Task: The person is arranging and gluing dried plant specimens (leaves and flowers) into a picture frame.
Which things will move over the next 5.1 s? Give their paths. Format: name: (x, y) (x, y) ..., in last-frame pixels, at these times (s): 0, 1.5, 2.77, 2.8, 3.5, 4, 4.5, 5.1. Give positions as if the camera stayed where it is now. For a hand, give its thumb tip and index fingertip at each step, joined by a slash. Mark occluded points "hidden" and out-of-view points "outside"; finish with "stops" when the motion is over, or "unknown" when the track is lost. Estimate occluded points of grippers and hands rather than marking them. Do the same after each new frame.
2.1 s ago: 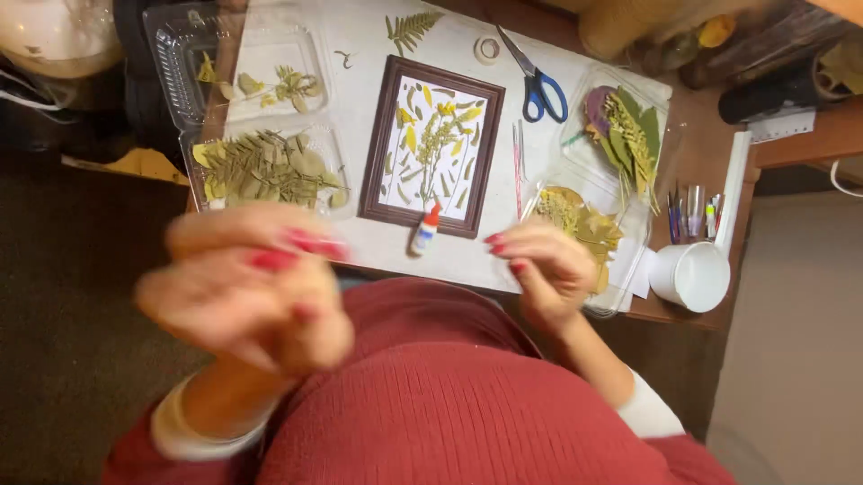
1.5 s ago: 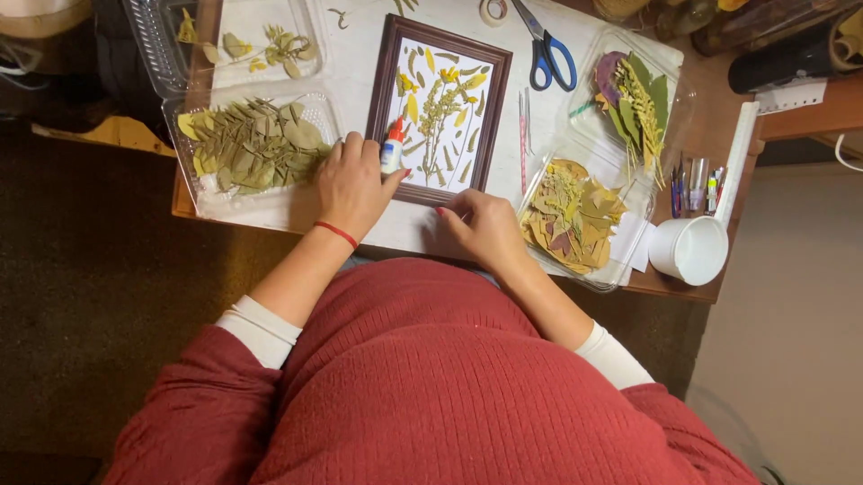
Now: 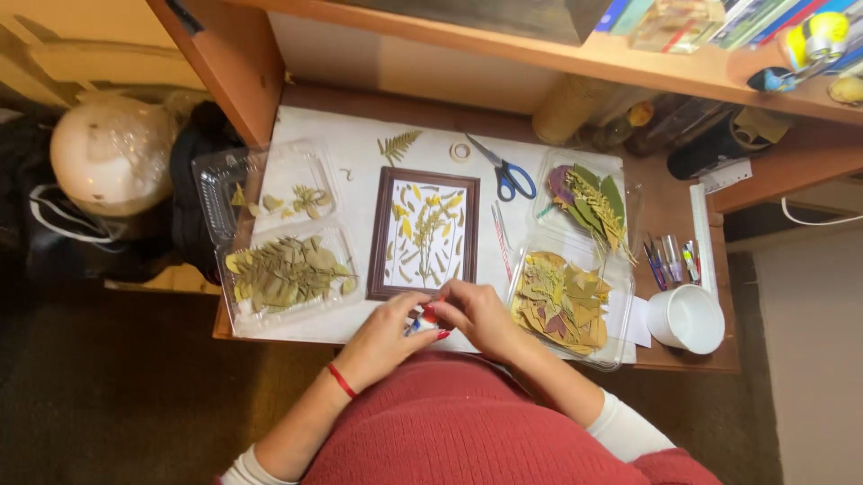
small white glue bottle: (415, 322) (430, 326) (440, 338) (441, 337) (436, 338) (433, 338) (445, 324) (447, 330)
orange glue nozzle cap: (430, 314) (450, 321) (459, 315) (461, 312) (443, 317) (431, 319) (456, 296) (464, 297)
left hand: (437, 332)/(432, 306) (452, 325)/(467, 334) (464, 335)/(461, 311) (464, 334)/(461, 310) (435, 327)/(432, 324) (440, 337)/(428, 338) (443, 333)/(447, 264) (460, 342)/(472, 264)
right hand: (434, 306)/(438, 306) (456, 308)/(467, 325) (473, 313)/(466, 308) (478, 309)/(469, 305) (454, 305)/(447, 327) (453, 312)/(452, 340) (457, 316)/(463, 311) (483, 325)/(468, 313)

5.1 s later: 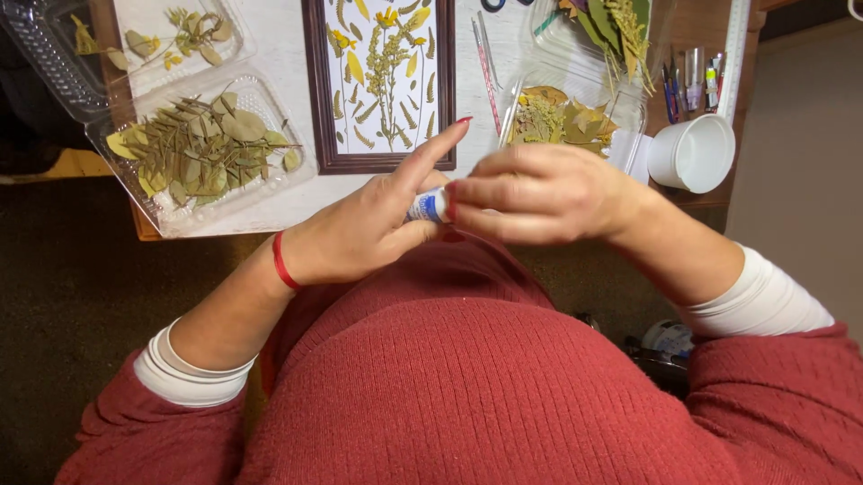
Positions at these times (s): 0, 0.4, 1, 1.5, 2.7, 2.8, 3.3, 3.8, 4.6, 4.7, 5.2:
small white glue bottle: (426, 206) (430, 193) (440, 189) (461, 189) (409, 171) (423, 180) (373, 175) (360, 166) (342, 171) stops
orange glue nozzle cap: (452, 202) (472, 184) (480, 183) (525, 173) (749, 50) (720, 36) (686, 19) (674, 20) stops
left hand: (444, 232)/(460, 116) (456, 224)/(443, 85) (459, 214)/(460, 78) (477, 221)/(477, 84) (426, 198)/(411, 97) (435, 205)/(418, 103) (397, 194)/(363, 128) (385, 183)/(342, 145) (371, 193)/(325, 151) stops
right hand: (476, 211)/(455, 200) (492, 212)/(481, 139) (481, 198)/(477, 172) (524, 200)/(535, 182) (733, 55)/(754, 37) (710, 42)/(728, 27) outside (477, 67)/(493, 65) (493, 52)/(511, 47) (491, 48)/(509, 43) (493, 40)/(515, 26)

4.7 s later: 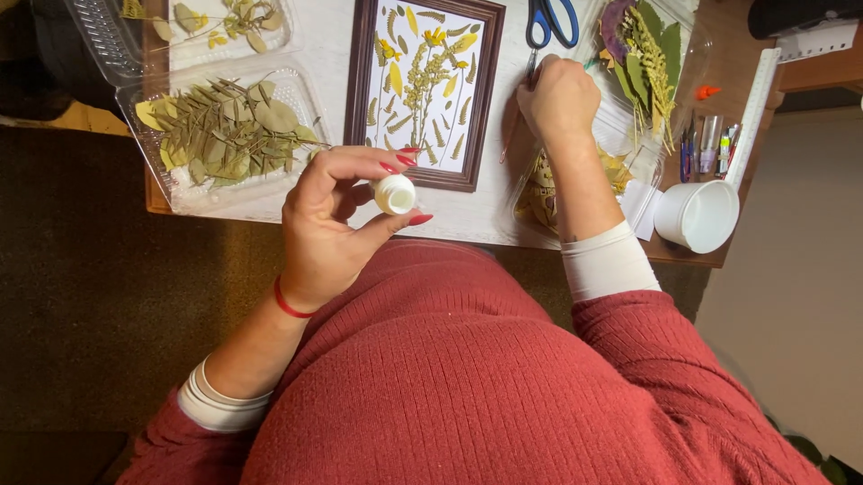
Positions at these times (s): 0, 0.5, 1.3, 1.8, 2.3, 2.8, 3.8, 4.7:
small white glue bottle: (395, 194) (390, 190) (385, 199) (417, 195) (391, 219) (330, 235) (380, 241) (363, 201)
thin pink paintbrush: hidden hidden hidden (496, 193) (471, 233) (453, 261) (443, 203) (406, 179)
metal tweezers: (531, 69) (531, 69) (531, 69) (531, 69) (531, 69) (531, 69) (531, 69) (565, 86)
left hand: (417, 215)/(384, 172) (412, 212)/(381, 170) (404, 217)/(379, 177) (439, 209)/(431, 180) (449, 226)/(420, 200) (389, 237)/(356, 228) (409, 242)/(409, 220) (390, 195)/(387, 188)
right hand: (525, 85)/(543, 83) (527, 78)/(549, 68) (531, 62)/(559, 59) (507, 209)/(509, 194) (488, 241)/(486, 231) (456, 246)/(443, 247) (451, 174)/(416, 191) (566, 71)/(583, 64)

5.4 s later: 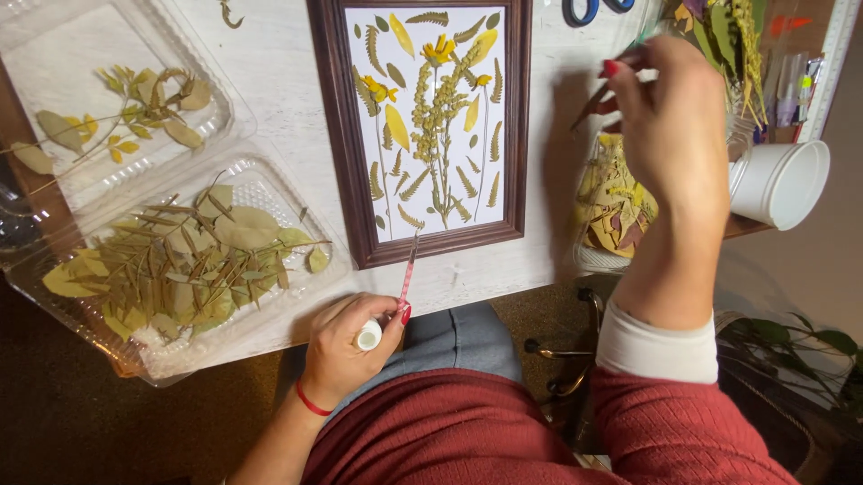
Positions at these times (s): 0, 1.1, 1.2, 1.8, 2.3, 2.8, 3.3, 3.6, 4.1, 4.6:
small white glue bottle: (368, 335) (364, 339) (364, 337) (365, 335) (370, 334) (372, 333) (360, 349) (343, 356) (327, 370) (399, 395)
thin pink paintbrush: (407, 280) (403, 279) (405, 278) (405, 277) (405, 278) (407, 276) (393, 290) (381, 296) (370, 309) (472, 329)
metal tweezers: (607, 88) (506, 95) (501, 96) (522, 96) (637, 24) (625, 32) (637, 82) (528, 249) (524, 236) (532, 255)
dried yellow-green flower sprig: (440, 124) (440, 124) (440, 124) (452, 111) (552, 67) stops
left hand: (400, 316)/(394, 309) (394, 313)/(388, 307) (394, 313)/(388, 307) (396, 313)/(390, 307) (400, 312)/(393, 305) (400, 310)/(395, 304) (397, 326)/(389, 321) (387, 336)/(381, 328) (377, 350)/(375, 343) (429, 386)/(425, 368)
right hand: (613, 75)/(615, 79) (501, 92)/(510, 93) (498, 93)/(506, 98) (527, 88)/(530, 95) (658, 2)/(662, 5) (634, 11)/(641, 24) (631, 95)/(657, 66) (524, 243)/(545, 201) (542, 249)/(537, 225) (460, 369)/(445, 365)

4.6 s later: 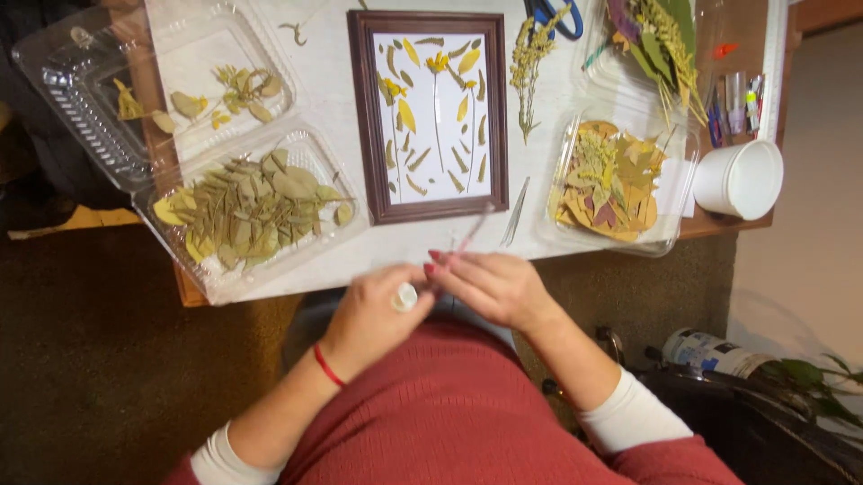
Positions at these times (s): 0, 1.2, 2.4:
small white glue bottle: (405, 296) (393, 244) (438, 281)
thin pink paintbrush: (462, 245) (586, 257) (456, 213)
left hand: (428, 291)/(425, 277) (410, 246)/(390, 222) (442, 295)/(452, 267)
right hand: (453, 281)/(440, 268) (568, 260)/(565, 235) (469, 229)/(456, 212)

